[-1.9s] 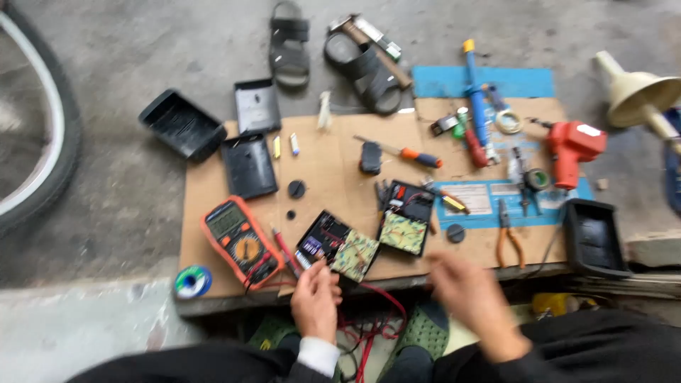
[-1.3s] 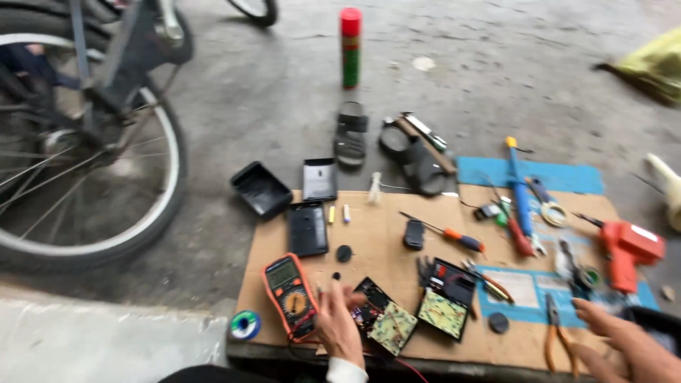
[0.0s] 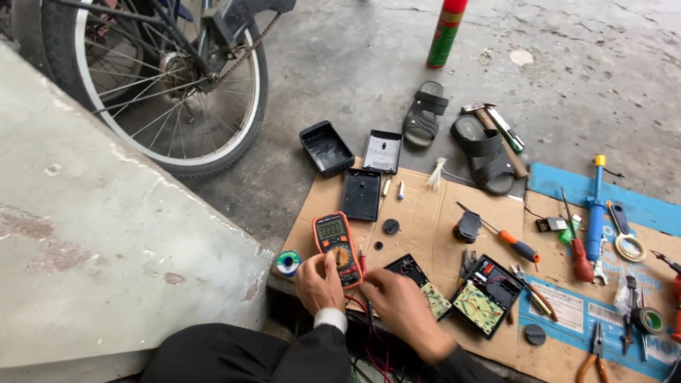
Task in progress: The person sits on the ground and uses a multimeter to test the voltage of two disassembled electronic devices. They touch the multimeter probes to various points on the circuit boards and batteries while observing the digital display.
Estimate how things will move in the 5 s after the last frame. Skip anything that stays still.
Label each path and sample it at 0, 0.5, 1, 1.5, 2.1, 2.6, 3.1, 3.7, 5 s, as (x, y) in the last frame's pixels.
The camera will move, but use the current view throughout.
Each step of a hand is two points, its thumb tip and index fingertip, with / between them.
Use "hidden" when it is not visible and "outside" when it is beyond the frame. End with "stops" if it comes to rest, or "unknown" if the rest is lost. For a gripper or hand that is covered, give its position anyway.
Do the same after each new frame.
orange digital multimeter: (337, 250) (333, 246) (321, 236) (346, 261) (367, 273) (364, 270) (361, 269) (325, 238) (336, 296)
left hand: (330, 255)/(325, 257) (333, 270)/(328, 270) (319, 261)/(311, 256) (326, 291)/(323, 273) (345, 300)/(342, 281) (346, 301)/(347, 286) (346, 302)/(345, 285) (317, 255)/(320, 249) (309, 246)/(361, 265)
right hand: (362, 284)/(359, 287) (340, 256)/(347, 259) (328, 250)/(334, 254) (357, 287)/(350, 289) (368, 295)/(366, 286) (365, 286)/(381, 302) (362, 286)/(375, 298) (334, 373)/(333, 375) (362, 337)/(352, 303)

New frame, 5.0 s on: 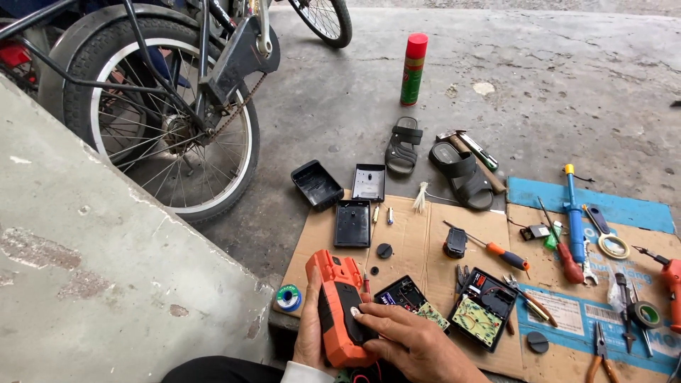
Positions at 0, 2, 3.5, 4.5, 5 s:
orange digital multimeter: (340, 309) (311, 241) (306, 232) stops
red test probe: (366, 285) (366, 285) (366, 285) (619, 347) (537, 361)
black test probe: (367, 327) (367, 327) (367, 327) (628, 361) (555, 364)
left hand: (312, 268)/(362, 282) (302, 225)/(290, 231) outside outside (464, 360)/(464, 343)
right hand: (369, 347)/(356, 315) (354, 357)/outside outside (594, 330)/(575, 314) (550, 350)/(536, 344)

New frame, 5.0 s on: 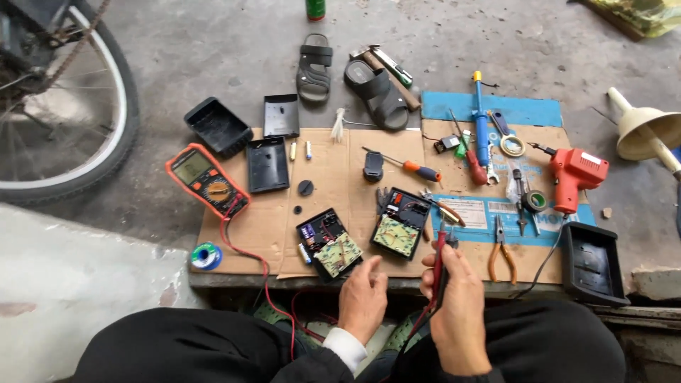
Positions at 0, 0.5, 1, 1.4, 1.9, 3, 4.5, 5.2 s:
red test probe: (438, 261) (430, 254) (422, 287) (412, 306) (360, 299) (310, 293) (316, 293) (357, 271)
black test probe: (448, 261) (439, 252) (427, 279) (419, 300) (448, 264) (386, 260) (372, 279) (428, 268)
left hand: (380, 274)/(381, 259) (382, 254)/(373, 236) (392, 272)/(396, 266) (398, 292)/(411, 275) (371, 289)/(372, 285) (315, 277)/(319, 275) (320, 278)/(325, 275) (366, 260)/(366, 259)
right hand: (447, 249)/(436, 247) (433, 251)/(425, 253) (419, 278)/(415, 283) (410, 288)/(404, 297) (446, 272)/(457, 251) (399, 258)/(382, 251) (363, 274)/(360, 271) (419, 257)/(421, 253)

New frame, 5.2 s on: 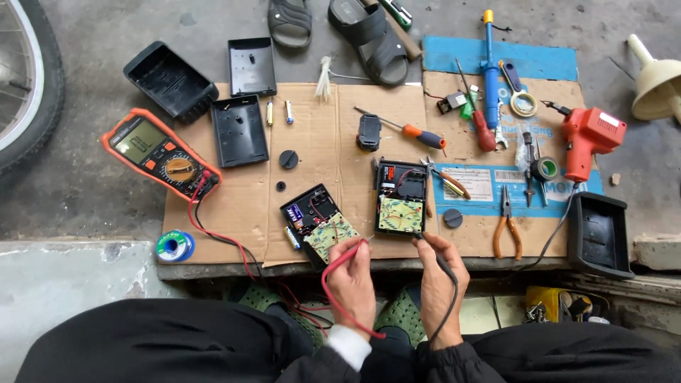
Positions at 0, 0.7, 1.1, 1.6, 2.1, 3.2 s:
red test probe: (349, 253) (370, 242) stops
left hand: (362, 247)/(362, 244) (384, 236)/(381, 231) (384, 236)/(381, 232) stops
right hand: (423, 243)/(424, 237) (412, 243)/(413, 238) stops

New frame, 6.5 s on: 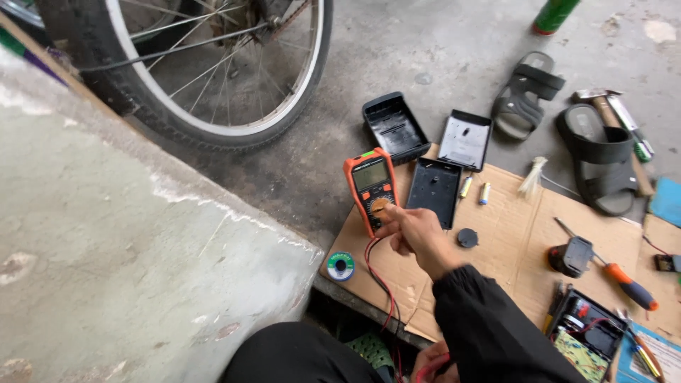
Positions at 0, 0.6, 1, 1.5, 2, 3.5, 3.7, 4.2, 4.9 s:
red test probe: (434, 365) outside outside (555, 377) (534, 367) (539, 372) (542, 374) (542, 373) (545, 381)
left hand: (461, 360)/(451, 352) outside/(576, 375) outside outside/(584, 378) (565, 370)/(556, 362) (564, 376)/(565, 367) (570, 379)/(569, 370) (567, 378)/(568, 369) outside/(570, 379)
right hand: (388, 205)/(380, 220) outside outside outside outside outside outside outside outside

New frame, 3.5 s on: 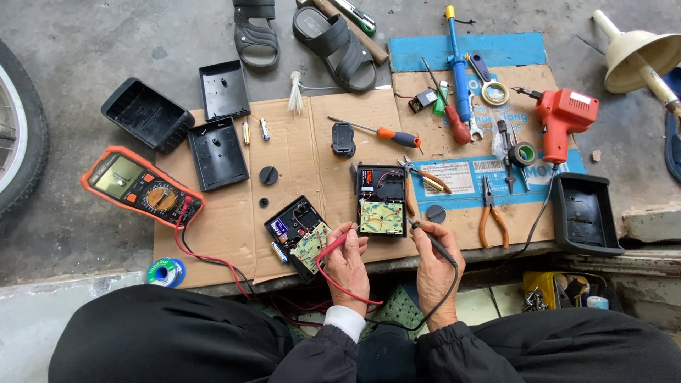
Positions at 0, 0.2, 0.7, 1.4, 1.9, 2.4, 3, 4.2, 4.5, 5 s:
black test probe: (432, 239) (432, 239) (432, 239) (410, 246) (410, 248) (411, 248) (411, 247) (407, 247) stops
left hand: (349, 233)/(354, 226) (352, 233)/(357, 226) (352, 233)/(357, 226) (362, 238)/(365, 232) (364, 238)/(367, 232) (365, 237)/(367, 231) (365, 234)/(366, 229) (359, 239)/(361, 233) stops
right hand: (419, 232)/(421, 226) (419, 233)/(420, 227) (419, 232)/(420, 227) (394, 241)/(394, 234) (393, 243)/(393, 239) stops

